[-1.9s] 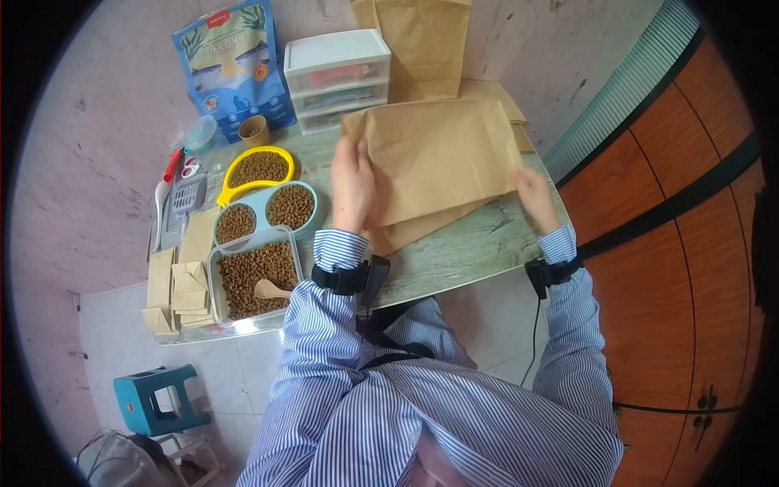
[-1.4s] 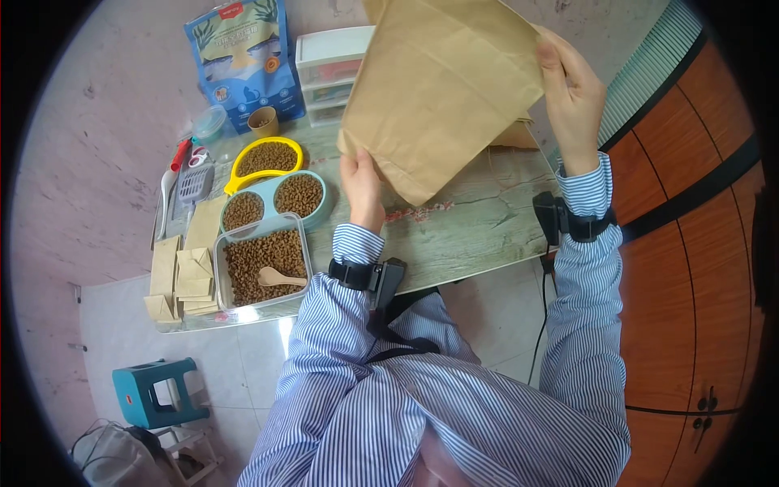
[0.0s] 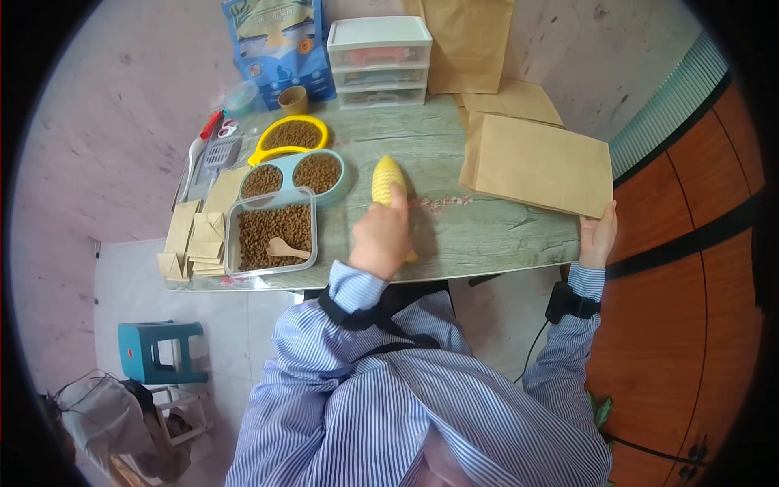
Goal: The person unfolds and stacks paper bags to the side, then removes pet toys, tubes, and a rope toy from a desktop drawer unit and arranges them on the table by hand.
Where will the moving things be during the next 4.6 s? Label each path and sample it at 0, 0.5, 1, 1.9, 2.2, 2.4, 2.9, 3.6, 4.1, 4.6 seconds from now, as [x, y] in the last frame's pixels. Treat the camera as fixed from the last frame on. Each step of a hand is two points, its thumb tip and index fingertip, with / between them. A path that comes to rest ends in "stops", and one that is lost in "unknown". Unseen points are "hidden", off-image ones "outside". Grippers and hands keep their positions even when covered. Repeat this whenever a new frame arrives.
brown paper bag: [536, 164] [526, 169] [634, 107] [465, 100] stops
brown paper bag: [466, 43] [466, 43] [466, 43] [466, 43] [463, 33] [466, 22] [485, 65] [480, 175] [495, 164] [492, 99]
yellow fish toy: [391, 202] [378, 208] [368, 216] [360, 212] stops
left hand: [398, 231]/[389, 188] [378, 231]/[388, 191] [379, 238]/[366, 184] [285, 212]/[274, 159] [281, 205]/[270, 160] [280, 206]/[270, 161] [305, 235]/[299, 191] [418, 145]/[419, 128] [410, 121]/[410, 115] [369, 135]/[365, 129]
right hand: [613, 204]/[602, 192] [578, 213]/[574, 206] [662, 179]/[661, 168] [507, 65]/[519, 61] [498, 60]/[499, 61] [521, 41]/[519, 44] [566, 31]/[562, 29] [536, 149]/[530, 134] [544, 219]/[545, 224] [614, 90]/[612, 85]

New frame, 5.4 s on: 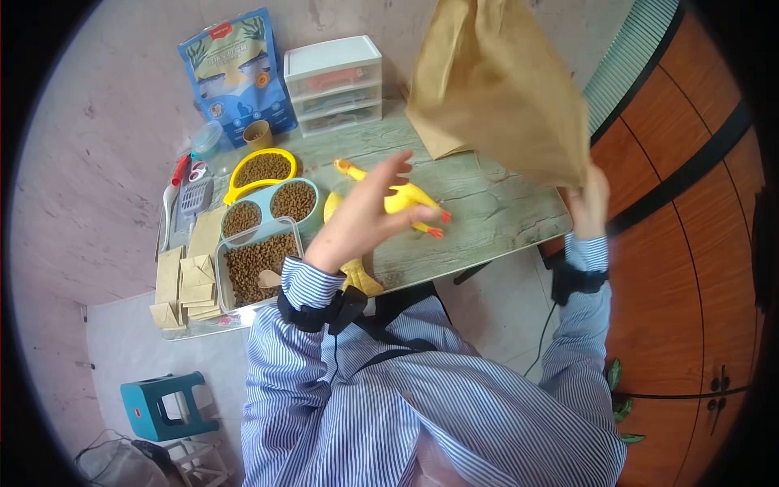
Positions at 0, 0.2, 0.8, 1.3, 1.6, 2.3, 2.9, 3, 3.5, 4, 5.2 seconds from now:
brown paper bag: [502, 91] [512, 94] [491, 117] [485, 126] [504, 111] [467, 105] [457, 108] [458, 109] stops
yellow rubber chicken: [399, 197] [399, 197] [399, 197] [399, 197] [399, 197] [399, 197] [399, 197] [399, 197] [399, 197] [369, 192] [363, 219]
left hand: [429, 208]/[410, 156] [461, 225]/[432, 148] [433, 180]/[434, 160] [474, 216]/[485, 179] [416, 222]/[416, 182] [368, 222]/[363, 185] [339, 228]/[332, 189] [337, 229]/[331, 191] [337, 239]/[332, 204] [328, 258]/[322, 228] [396, 271]/[401, 216]
right hand: [587, 160]/[581, 158] [536, 175]/[526, 167] [512, 163]/[499, 138] [509, 157]/[496, 144] [536, 123]/[520, 115] [489, 124]/[478, 136] [431, 104]/[444, 95] [436, 106]/[443, 92] [403, 143]/[403, 137] [406, 202]/[396, 213] [401, 244]/[391, 230]

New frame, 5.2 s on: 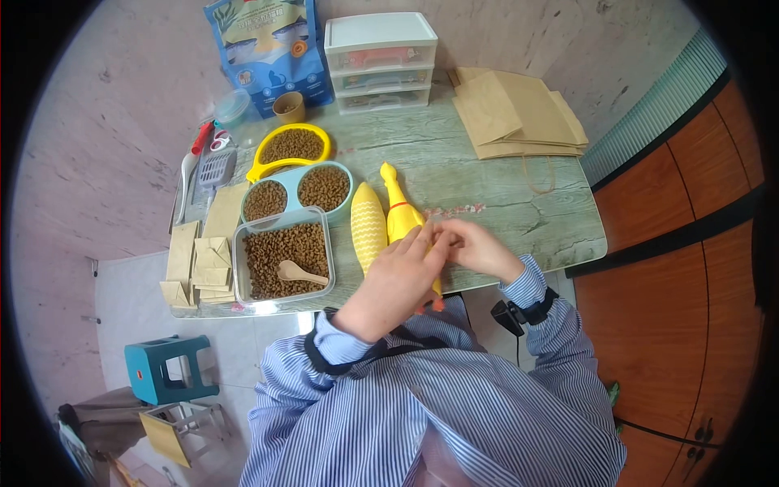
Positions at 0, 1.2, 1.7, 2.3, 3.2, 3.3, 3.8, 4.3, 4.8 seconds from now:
clear plastic drawer: [381, 58] [385, 58] [394, 78] stops
pink spiky bone toy: hidden hidden [392, 78] [399, 79] [451, 181] [448, 192] [427, 193] [432, 201] [432, 201]
pink spiky bone toy: hidden hidden [387, 46] [387, 46] [387, 46] [387, 46] [389, 55] [389, 55] [483, 155]
left hand: [430, 284]/[446, 229] [344, 71]/[356, 41] [356, 60]/[357, 41] [393, 80]/[383, 77] [437, 120]/[441, 100] [408, 78]/[407, 63] [380, 64]/[376, 58] [379, 56]/[377, 49] [460, 159]/[464, 142]
right hand: [437, 251]/[429, 233] [394, 71]/[390, 63] [408, 111]/[399, 97] [414, 119]/[404, 103] [456, 199]/[467, 184] [451, 207]/[465, 197] [427, 196]/[451, 194] [448, 193]/[456, 189] [531, 162]/[499, 153]

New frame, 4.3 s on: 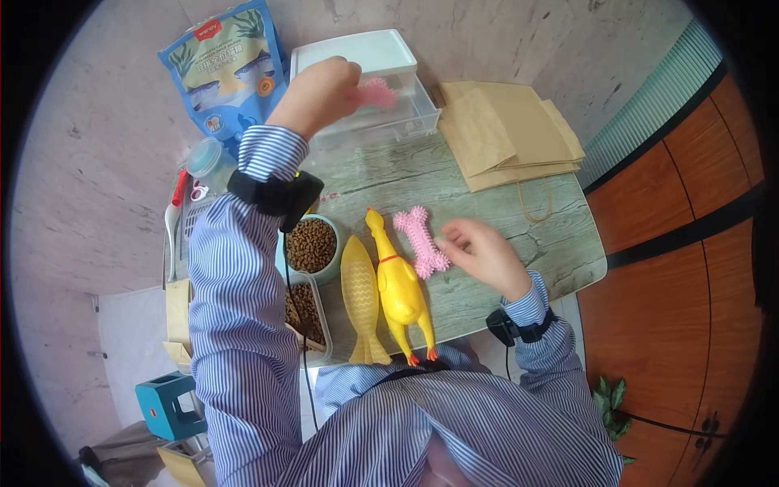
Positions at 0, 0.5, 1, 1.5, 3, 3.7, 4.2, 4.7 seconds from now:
clear plastic drawer: [371, 122] [371, 122] [371, 122] [371, 122] [364, 90] stops
pink spiky bone toy: [363, 94] [476, 235] [483, 288] [451, 308] [450, 281] stops
clear plastic drawer: [355, 115] [355, 115] [355, 115] [355, 115] [355, 115] [362, 116] [379, 146] [379, 146]
left hand: [352, 94]/[349, 84] [451, 230]/[455, 208] [447, 236]/[453, 205] [419, 232]/[423, 208] [347, 86]/[348, 65] [342, 90]/[349, 73] [346, 81]/[348, 72] [348, 81]/[347, 79]
right hand: [440, 246]/[448, 237] [530, 220]/[494, 207] [491, 307]/[491, 298] [462, 326]/[470, 314] [476, 258]/[475, 252] [370, 122]/[368, 119] [387, 175]/[376, 168] [379, 139]/[378, 126]

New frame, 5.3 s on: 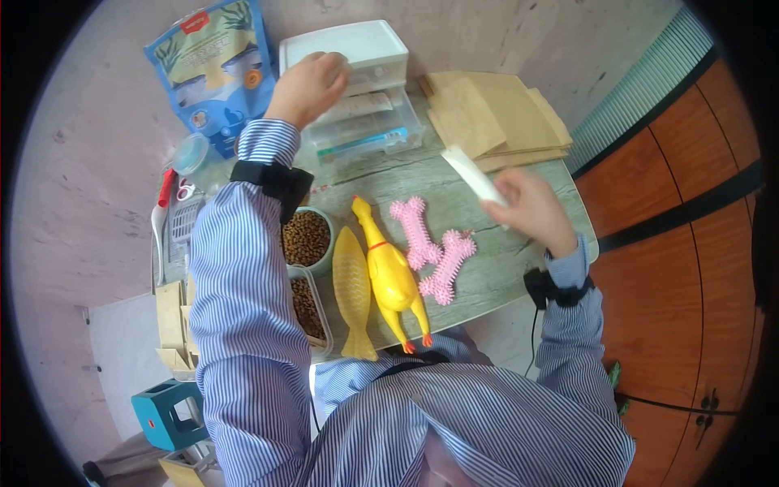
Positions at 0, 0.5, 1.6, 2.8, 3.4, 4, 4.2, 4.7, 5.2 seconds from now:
clear plastic drawer: [365, 134] [365, 134] [365, 134] [365, 134] [365, 134] [365, 134] [360, 132] [353, 103] [352, 103]
cream white tube: [476, 180] [478, 233] stops
white printed tube: [359, 107] [359, 107] [435, 124] [500, 233] [507, 237] stops
blue and green slim packet: [363, 141] [363, 141] [363, 141] [368, 116] [500, 247] [464, 229] stops
left hand: [343, 72]/[339, 64] [348, 89]/[348, 83] [399, 122]/[409, 103] [348, 134]/[342, 121] [481, 226]/[489, 213] [387, 204]/[376, 186] [371, 200]/[360, 176] [348, 125]/[348, 107] [304, 96]/[310, 69]
right hand: [486, 207]/[502, 195] [480, 255]/[497, 248] [518, 223]/[507, 217] [511, 237]/[513, 227] [500, 262]/[499, 249] [489, 246]/[488, 233] [491, 247]/[491, 234] [477, 206]/[468, 195] [354, 121]/[349, 122]

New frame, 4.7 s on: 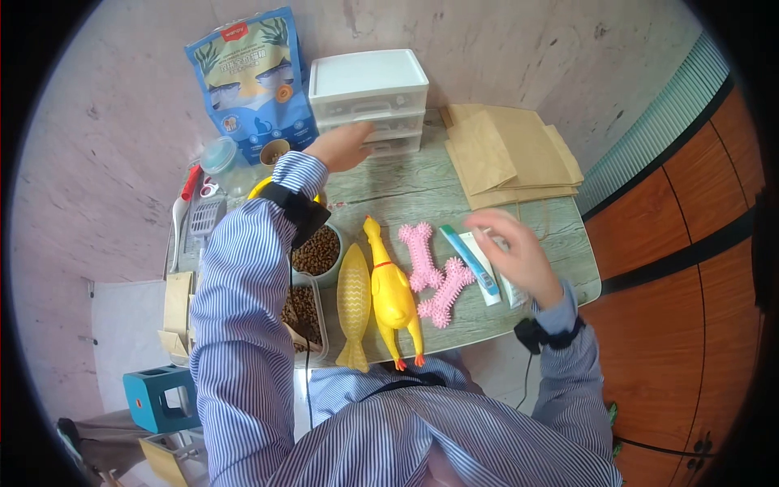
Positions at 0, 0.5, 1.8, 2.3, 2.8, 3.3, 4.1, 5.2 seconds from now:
clear plastic drawer: [387, 147] [373, 149] [383, 172] stops
braided rope toy: hidden hidden [393, 159] [390, 155] [435, 151] [539, 246] [532, 250] [532, 250]
orange striped ball toy: [369, 128] [369, 128] [369, 128] [369, 128] [369, 128] [369, 128] [400, 159] [417, 196]
left hand: [368, 148]/[370, 131] [329, 116]/[337, 91] [329, 128]/[339, 90] [359, 164]/[356, 157] [380, 178]/[373, 158] [397, 172]/[405, 152] [391, 164]/[396, 141] [374, 183]/[372, 174]
right hand: [478, 235]/[470, 224] [374, 145]/[369, 145] [389, 187]/[382, 190] [395, 160]/[392, 149] [457, 165]/[461, 151] [541, 262]/[550, 253] [527, 245]/[526, 238] [463, 222]/[458, 199]

